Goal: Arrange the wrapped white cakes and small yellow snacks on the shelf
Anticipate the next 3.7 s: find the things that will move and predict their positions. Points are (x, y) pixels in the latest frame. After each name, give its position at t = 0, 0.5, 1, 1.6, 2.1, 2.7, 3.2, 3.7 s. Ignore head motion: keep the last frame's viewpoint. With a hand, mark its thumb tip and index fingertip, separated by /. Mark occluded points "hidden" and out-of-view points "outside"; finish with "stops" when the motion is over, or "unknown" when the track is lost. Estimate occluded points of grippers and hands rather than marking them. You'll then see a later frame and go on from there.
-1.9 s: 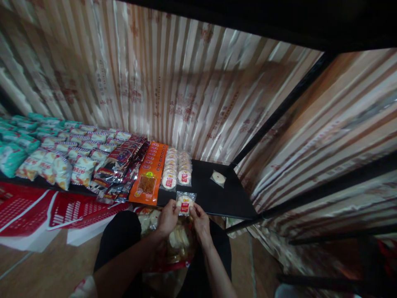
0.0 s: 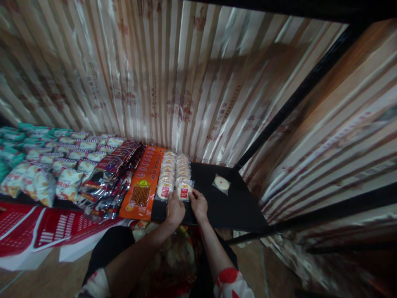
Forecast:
left hand: (179, 202)/(178, 191) (178, 203)/(180, 192) (178, 204)/(180, 193) (178, 207)/(181, 196) (188, 235)/(192, 232) (183, 268)/(185, 248) (179, 278)/(182, 252) (173, 256)/(181, 251)
right hand: (191, 193)/(191, 190) (190, 192)/(190, 189) (189, 192)/(190, 189) (189, 195)/(192, 190) (194, 227)/(191, 216) (185, 253)/(183, 241) (179, 263)/(178, 246) (178, 256)/(174, 250)

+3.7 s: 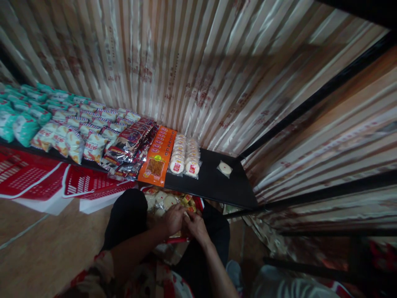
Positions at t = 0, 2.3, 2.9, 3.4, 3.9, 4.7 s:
wrapped white cake with red label: hidden (189, 187) (193, 179) (193, 175) stops
right hand: (186, 215)/(182, 212) (193, 189)/(193, 187) (198, 181)/(197, 179) (198, 177)/(198, 175) (198, 176)/(198, 173) (201, 181)/(203, 178)

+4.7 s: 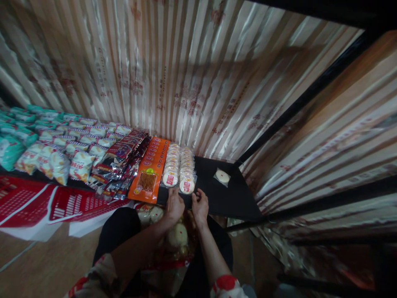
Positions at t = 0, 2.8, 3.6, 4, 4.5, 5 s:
wrapped white cake with red label: hidden (172, 217) (170, 211) (171, 201) (171, 189) (171, 187)
left hand: (177, 198)/(181, 190) (168, 210)/(172, 212) (164, 208)/(165, 206) (165, 197)/(166, 196) (165, 187)/(166, 184) (165, 184)/(166, 181)
right hand: (195, 194)/(197, 190) (174, 218)/(169, 214) (174, 208)/(171, 205) (176, 200)/(176, 196) (176, 191)/(179, 186) (174, 193)/(179, 184)

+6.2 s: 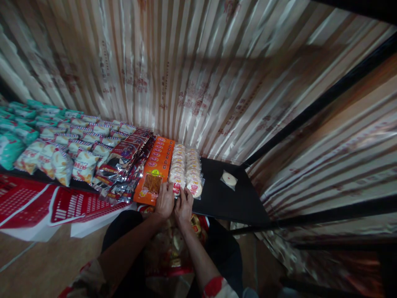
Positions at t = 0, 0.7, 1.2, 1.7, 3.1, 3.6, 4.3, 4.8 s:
left hand: (171, 192)/(174, 185) (172, 194)/(176, 187) (173, 208)/(178, 203) (178, 240)/(182, 236) (176, 245)/(179, 249) (174, 226)/(177, 230) (176, 216)/(178, 219) (181, 221)/(181, 218)
right hand: (180, 198)/(180, 187) (180, 201)/(179, 189) (180, 213)/(177, 202) (186, 238)/(186, 227) (187, 236)/(183, 237) unknown

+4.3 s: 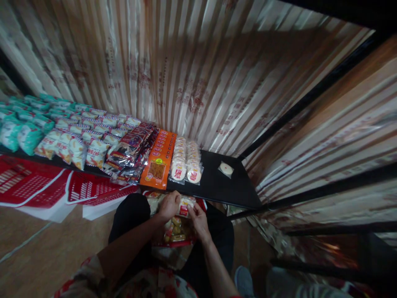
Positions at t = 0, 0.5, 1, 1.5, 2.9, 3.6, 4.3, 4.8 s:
wrapped white cake with red label: (185, 207) (188, 202) (184, 190) (181, 180) (181, 176) (181, 174) stops
left hand: (178, 197)/(180, 200) (183, 201)/(183, 199) (180, 191)/(179, 190) (176, 180)/(174, 174) (178, 179)/(174, 167) (179, 176)/(175, 164) stops
right hand: (188, 205)/(185, 201) (192, 200)/(189, 196) (188, 191)/(189, 185) (186, 181)/(186, 178) (191, 174)/(198, 166) stops

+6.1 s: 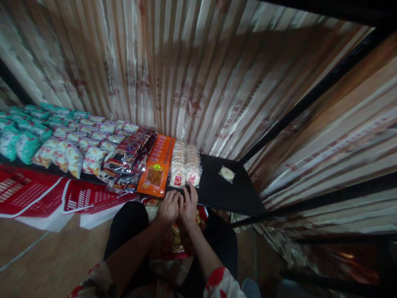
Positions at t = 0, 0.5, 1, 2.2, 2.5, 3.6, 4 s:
wrapped white cake with red label: hidden (169, 208) (170, 210) (175, 214) (178, 213) (189, 198) (195, 190)
left hand: (176, 200)/(180, 193) (165, 217)/(168, 209) (164, 221)/(169, 211) (172, 213)/(175, 209) (174, 209)/(177, 208) (183, 198)/(182, 198) (188, 198)/(187, 185)
right hand: (183, 196)/(182, 186) (177, 215)/(176, 207) (177, 211)/(175, 208) (184, 205)/(181, 206) (186, 205)/(183, 204) (195, 198)/(195, 195) unknown

